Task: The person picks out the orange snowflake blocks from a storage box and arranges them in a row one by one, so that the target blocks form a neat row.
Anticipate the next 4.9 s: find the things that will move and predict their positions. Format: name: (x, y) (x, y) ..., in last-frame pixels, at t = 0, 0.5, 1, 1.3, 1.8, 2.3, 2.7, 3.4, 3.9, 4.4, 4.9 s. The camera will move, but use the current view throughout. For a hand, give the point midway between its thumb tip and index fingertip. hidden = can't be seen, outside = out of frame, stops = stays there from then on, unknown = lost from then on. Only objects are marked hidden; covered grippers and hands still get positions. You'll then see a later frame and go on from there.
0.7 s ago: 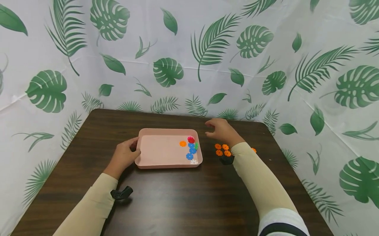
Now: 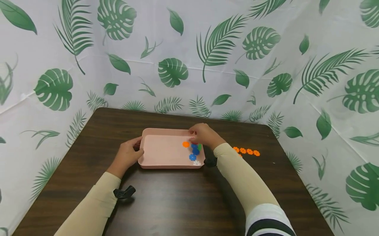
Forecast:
orange snowflake block: (186, 144) (186, 144) (185, 145) (185, 145) (185, 145) (185, 145) (185, 143) (205, 137) (230, 139) (247, 150) hidden
right hand: (191, 136) (189, 145) (188, 146) (187, 146) (187, 147) (187, 148) (186, 145) (207, 139) (232, 140) (250, 151) unknown

